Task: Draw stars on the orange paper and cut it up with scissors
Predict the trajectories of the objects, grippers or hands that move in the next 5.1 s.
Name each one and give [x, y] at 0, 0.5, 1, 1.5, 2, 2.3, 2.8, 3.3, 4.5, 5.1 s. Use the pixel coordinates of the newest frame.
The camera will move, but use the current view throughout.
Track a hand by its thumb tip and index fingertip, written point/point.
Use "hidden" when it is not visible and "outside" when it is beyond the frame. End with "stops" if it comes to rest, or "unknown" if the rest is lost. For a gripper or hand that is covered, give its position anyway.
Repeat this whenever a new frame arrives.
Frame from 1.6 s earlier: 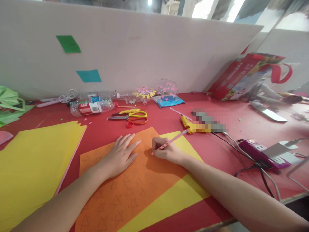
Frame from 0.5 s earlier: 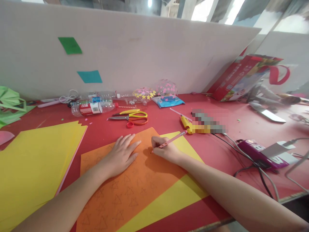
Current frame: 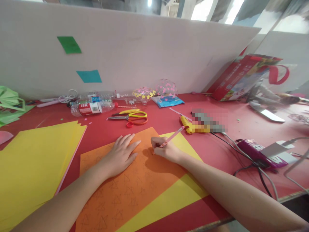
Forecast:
pink pencil: [169, 139] [169, 143] [170, 146] [171, 143] [171, 146] [171, 147] [173, 138] [172, 148] [170, 146] [170, 146]
orange paper with drawn stars: [128, 179] [128, 179] [128, 179] [128, 179] [128, 179] [128, 179] [128, 177] [126, 172] stops
right hand: [156, 151]/[160, 150] [154, 153]/[156, 152] [154, 153]/[156, 152] [156, 151]/[159, 149] [156, 154]/[158, 153] [156, 155]/[159, 154] [152, 141]/[155, 144] [156, 157]/[153, 154] [154, 155]/[156, 154] [155, 156]/[157, 155]

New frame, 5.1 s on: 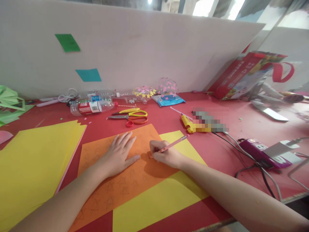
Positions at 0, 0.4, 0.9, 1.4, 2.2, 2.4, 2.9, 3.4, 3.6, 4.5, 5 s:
pink pencil: [170, 146] [169, 149] [170, 150] [171, 150] [172, 150] [173, 139] [168, 147] [168, 148] [169, 148] [169, 146] [171, 154]
right hand: [155, 156]/[158, 155] [152, 157]/[154, 156] [153, 156]/[155, 156] [156, 155]/[157, 154] [152, 157]/[156, 157] [153, 144]/[156, 148] [155, 162]/[156, 162] [152, 160]/[155, 160] [152, 159]/[154, 158] [156, 159]/[160, 158] [153, 164]/[155, 163]

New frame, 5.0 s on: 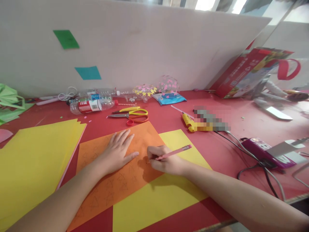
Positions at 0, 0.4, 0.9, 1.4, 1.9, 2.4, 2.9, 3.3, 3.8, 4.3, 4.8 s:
pink pencil: [171, 153] [171, 155] [172, 149] [173, 152] [173, 154] [174, 149] [174, 150] [176, 156] [176, 157] [178, 157] [179, 160]
right hand: [154, 163]/[156, 162] [153, 162]/[154, 161] [156, 157]/[158, 156] [156, 161]/[159, 160] [155, 165]/[158, 163] [152, 157]/[153, 156] [158, 165]/[157, 164] [158, 169]/[160, 169] [158, 166]/[160, 166] [160, 166]/[162, 165] unknown

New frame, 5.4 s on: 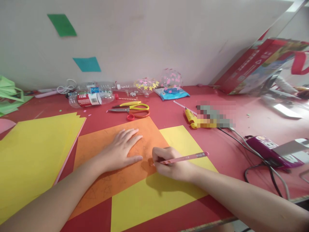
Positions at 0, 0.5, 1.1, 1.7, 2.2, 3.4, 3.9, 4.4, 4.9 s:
pink pencil: [181, 159] [179, 162] [183, 155] [183, 163] [182, 161] [184, 137] [179, 143] [183, 139] [179, 140]
orange paper with drawn stars: [123, 163] [123, 163] [123, 163] [123, 163] [123, 163] [130, 169] [134, 174] [137, 175] [142, 174]
left hand: [143, 157]/[142, 138] [143, 157]/[142, 138] [143, 157]/[142, 138] [143, 157]/[142, 138] [143, 157]/[142, 138] [150, 173]/[151, 148] [154, 179]/[155, 151] [155, 167]/[156, 149] [154, 159]/[155, 143]
right hand: [159, 165]/[161, 165] [157, 165]/[159, 166] [162, 160]/[163, 159] [160, 167]/[163, 166] [160, 167]/[163, 167] [168, 128]/[166, 125] [165, 134]/[161, 131] [164, 130]/[162, 134] [163, 136]/[163, 136]

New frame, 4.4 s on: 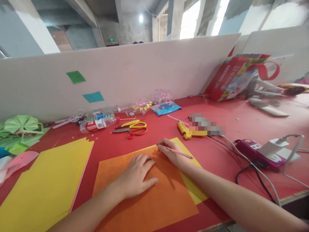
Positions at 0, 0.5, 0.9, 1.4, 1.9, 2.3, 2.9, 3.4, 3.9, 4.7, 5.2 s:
pink pencil: [177, 152] [173, 153] [178, 147] [175, 144] [175, 146] [174, 145] [175, 145] [175, 145] [176, 144] [175, 148] [174, 149]
orange paper with drawn stars: [139, 189] [143, 189] [141, 195] [141, 190] stops
left hand: [156, 181]/[155, 164] [154, 174]/[154, 158] [157, 178]/[154, 162] [150, 171]/[154, 161] [148, 169]/[154, 167] [148, 171]/[155, 167] stops
right hand: [159, 146]/[159, 149] [158, 151]/[159, 151] [162, 148]/[163, 147] [161, 152]/[163, 152] [162, 151]/[165, 151] [161, 151]/[164, 152] [160, 150]/[163, 151] [162, 150]/[164, 150] [164, 151]/[167, 150] [161, 153]/[164, 153] [160, 152]/[164, 153]

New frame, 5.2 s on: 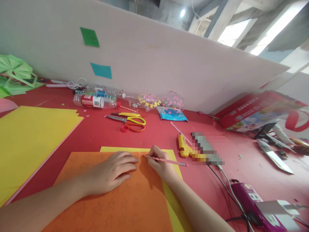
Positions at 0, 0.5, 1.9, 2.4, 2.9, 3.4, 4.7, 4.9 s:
pink pencil: [166, 160] [171, 161] [171, 156] [168, 161] [167, 161] [168, 161] [166, 166] [165, 166]
right hand: [150, 158]/[154, 160] [154, 158]/[158, 159] [155, 152]/[158, 157] [150, 162]/[153, 164] [150, 161]/[152, 163] [151, 160]/[153, 161] [148, 163]/[151, 164] [147, 163]/[150, 164]

